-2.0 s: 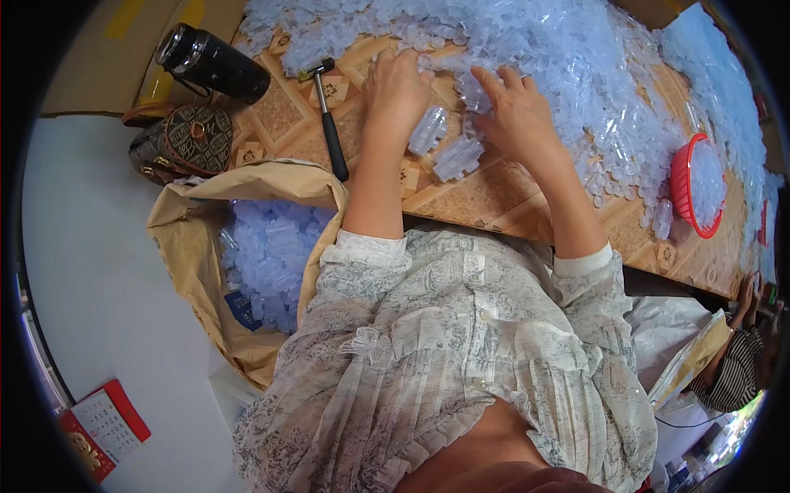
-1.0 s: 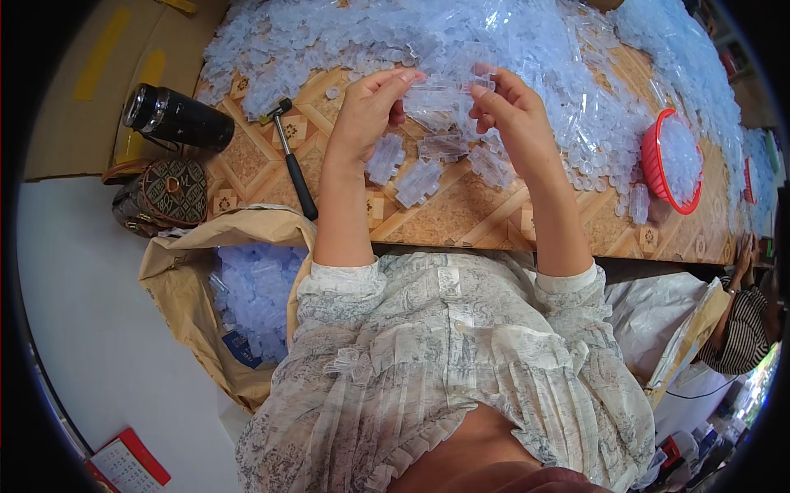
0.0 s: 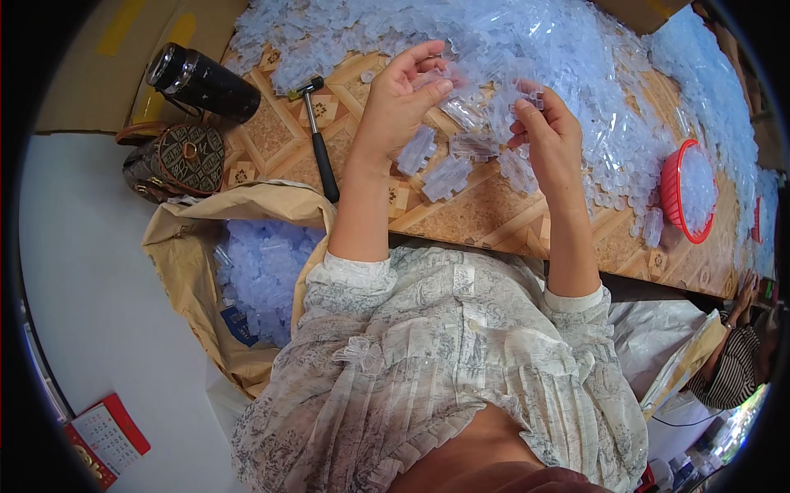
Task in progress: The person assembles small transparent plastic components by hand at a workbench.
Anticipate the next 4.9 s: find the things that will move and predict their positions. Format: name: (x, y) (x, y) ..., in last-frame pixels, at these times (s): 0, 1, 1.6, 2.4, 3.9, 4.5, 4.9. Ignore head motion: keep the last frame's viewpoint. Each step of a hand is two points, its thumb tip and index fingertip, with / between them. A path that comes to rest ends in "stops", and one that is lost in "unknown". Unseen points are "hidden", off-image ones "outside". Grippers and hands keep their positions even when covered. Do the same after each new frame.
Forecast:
clear ribbed plastic assembly: (525, 99) (543, 98) (543, 87) (511, 81) (500, 86) stops
left hand: (450, 80)/(446, 48) (471, 88)/(467, 66) (465, 25)/(458, 19) (487, 77)/(482, 62) (485, 83)/(489, 52) stops
right hand: (518, 101)/(510, 86) (528, 108)/(548, 84) (530, 98)/(546, 76) (497, 109)/(531, 69) (494, 120)/(513, 70) (500, 121)/(520, 77) (493, 124)/(509, 76)

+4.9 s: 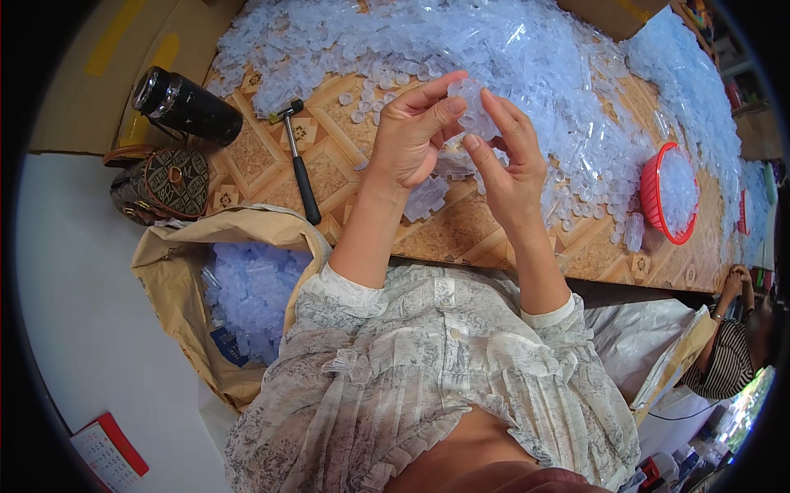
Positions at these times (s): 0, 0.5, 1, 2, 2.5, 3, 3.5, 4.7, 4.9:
clear ribbed plastic assembly: (426, 198) (426, 198) (426, 198) (426, 198) (426, 198) (426, 198) (426, 198) (420, 190) (412, 185)
clear ribbed plastic assembly: (473, 108) (467, 125) (362, 102) (426, 112) (435, 120) (435, 128) (481, 132) (413, 173) (412, 167)
left hand: (458, 103)/(457, 74) (454, 115)/(462, 96) (340, 87)/(353, 75) (387, 74)/(428, 76) (406, 79)/(444, 90) (409, 90)/(438, 95) (514, 154)/(486, 117) (416, 174)/(388, 147) (422, 174)/(391, 151)
right hand: (468, 144)/(482, 96) (464, 148)/(482, 116) (430, 93)/(429, 78) (455, 96)/(442, 87) (449, 108)/(448, 99) (451, 114)/(448, 107) (501, 88)/(468, 99) (416, 211)/(441, 163) (419, 200)/(435, 159)

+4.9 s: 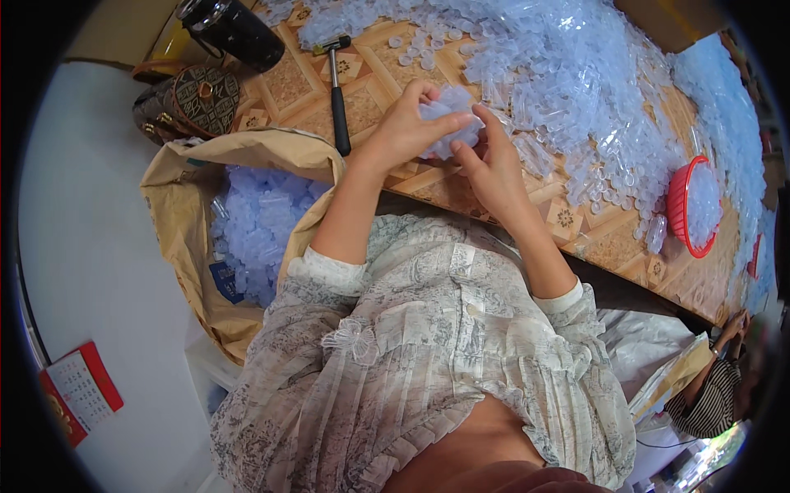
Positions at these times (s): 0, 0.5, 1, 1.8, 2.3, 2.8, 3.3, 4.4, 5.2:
clear ribbed plastic assembly: (447, 113) (450, 94) (360, 77) hidden hidden hidden hidden hidden hidden
clear ribbed plastic assembly: (449, 133) (452, 110) (371, 112) hidden hidden hidden hidden hidden hidden
clear ribbed plastic assembly: (452, 117) (452, 97) (358, 89) hidden hidden hidden hidden hidden hidden
clear ribbed plastic assembly: hidden hidden hidden hidden hidden (582, 77) (597, 96) (564, 67) (582, 85)
left hand: (462, 124)/(432, 99) (471, 117)/(438, 77) (355, 96)/(336, 74) (336, 78)/(330, 48) (446, 46)/(443, 35) (477, 49)/(470, 40) (496, 46)/(478, 31) (554, 61)/(553, 64) (537, 75)/(526, 49)
right hand: (454, 150)/(476, 115) (461, 139)/(480, 94) (524, 28)/outside (571, 38)/(560, 27) (585, 65)/(573, 50) (589, 76)/(581, 55) (604, 93)/(606, 77) (572, 74)/(580, 57) (575, 85)/(588, 62)

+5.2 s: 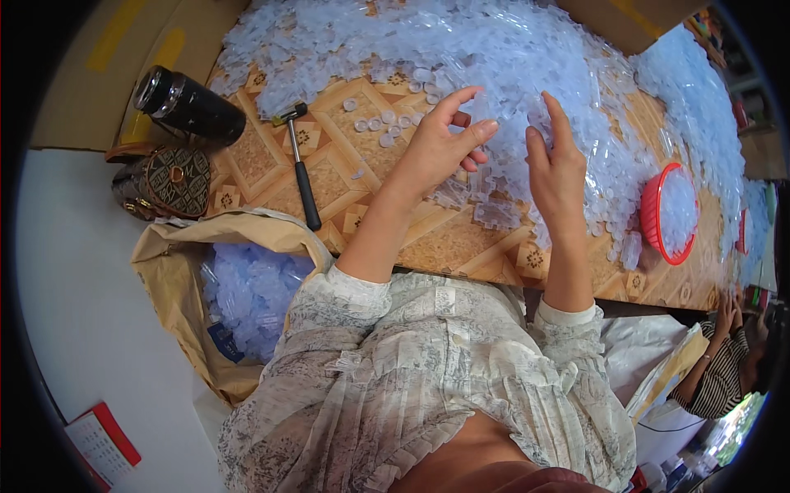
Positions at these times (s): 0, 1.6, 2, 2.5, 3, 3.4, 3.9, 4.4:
clear ribbed plastic assembly: (538, 126) (477, 103) (473, 107) (475, 107) (467, 109) (467, 115) (476, 123) (415, 114)
left hand: (490, 126)/(478, 95) (456, 98)/(460, 82) (450, 97)/(462, 82) (455, 104)/(462, 83) (461, 117)/(458, 80) (457, 121)/(454, 87) (466, 119)/(463, 100) (403, 96)/(410, 80)
right hand: (531, 129)/(543, 98) (492, 133)/(490, 94) (490, 123)/(491, 95) (477, 135)/(492, 95) (473, 139)/(482, 95) (471, 148)/(479, 103) (466, 143)/(488, 103) (451, 133)/(466, 93)

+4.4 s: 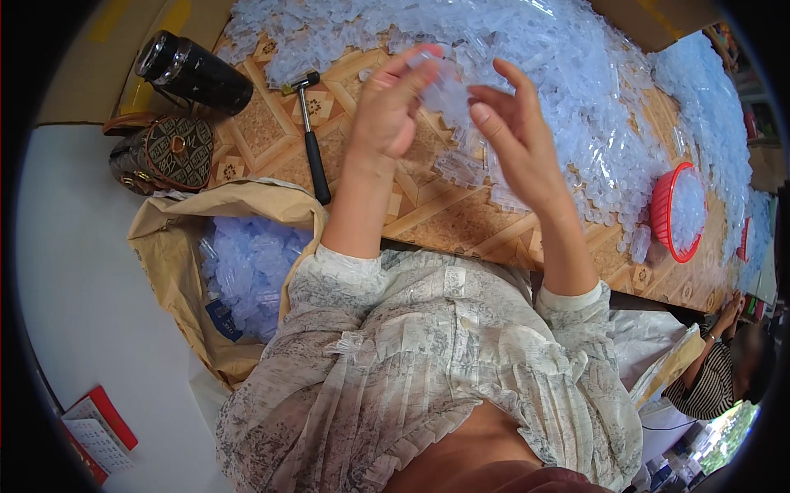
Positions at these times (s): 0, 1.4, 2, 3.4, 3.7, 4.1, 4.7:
clear ribbed plastic assembly: (441, 86) (449, 95) (457, 95) (476, 129) (405, 177) (416, 169) (416, 169)
left hand: (430, 67)/(437, 51) (424, 45)/(453, 65) (429, 46)/(456, 65) (487, 92)/(478, 103) (435, 149)/(401, 154) (389, 114)/(377, 101) (384, 124)/(369, 103)
right hand: (478, 109)/(494, 70) (484, 78)/(484, 52) (471, 95)/(478, 89) (509, 63)/(471, 80) (473, 169)/(477, 152) (478, 156)/(484, 142) (522, 125)/(522, 97)

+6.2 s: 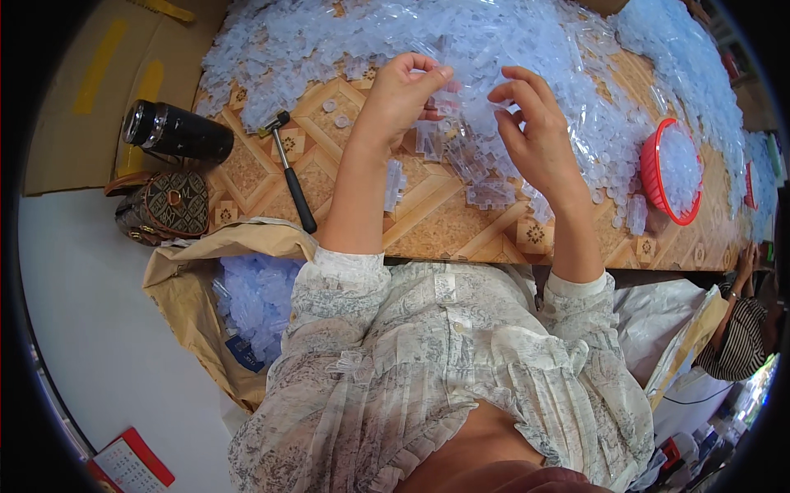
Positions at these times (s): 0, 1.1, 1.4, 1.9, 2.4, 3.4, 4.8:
clear plastic half shell: hidden (523, 95) (493, 104) (522, 114) (514, 101) (482, 98) (505, 95)
clear plastic half shell: (444, 99) (468, 97) (472, 120) hidden hidden hidden hidden
left hand: (447, 67)/(443, 70) (461, 98)/(473, 80) (475, 121)/(477, 99) (405, 38)/(388, 21) (402, 38)/(402, 38) (467, 94)/(462, 59) (422, 38)/(424, 31)
right hand: (506, 113)/(500, 99) (537, 99)/(523, 78) (497, 130)/(505, 85) (515, 127)/(528, 93) (511, 115)/(521, 81) (476, 120)/(496, 80) (499, 108)/(515, 77)

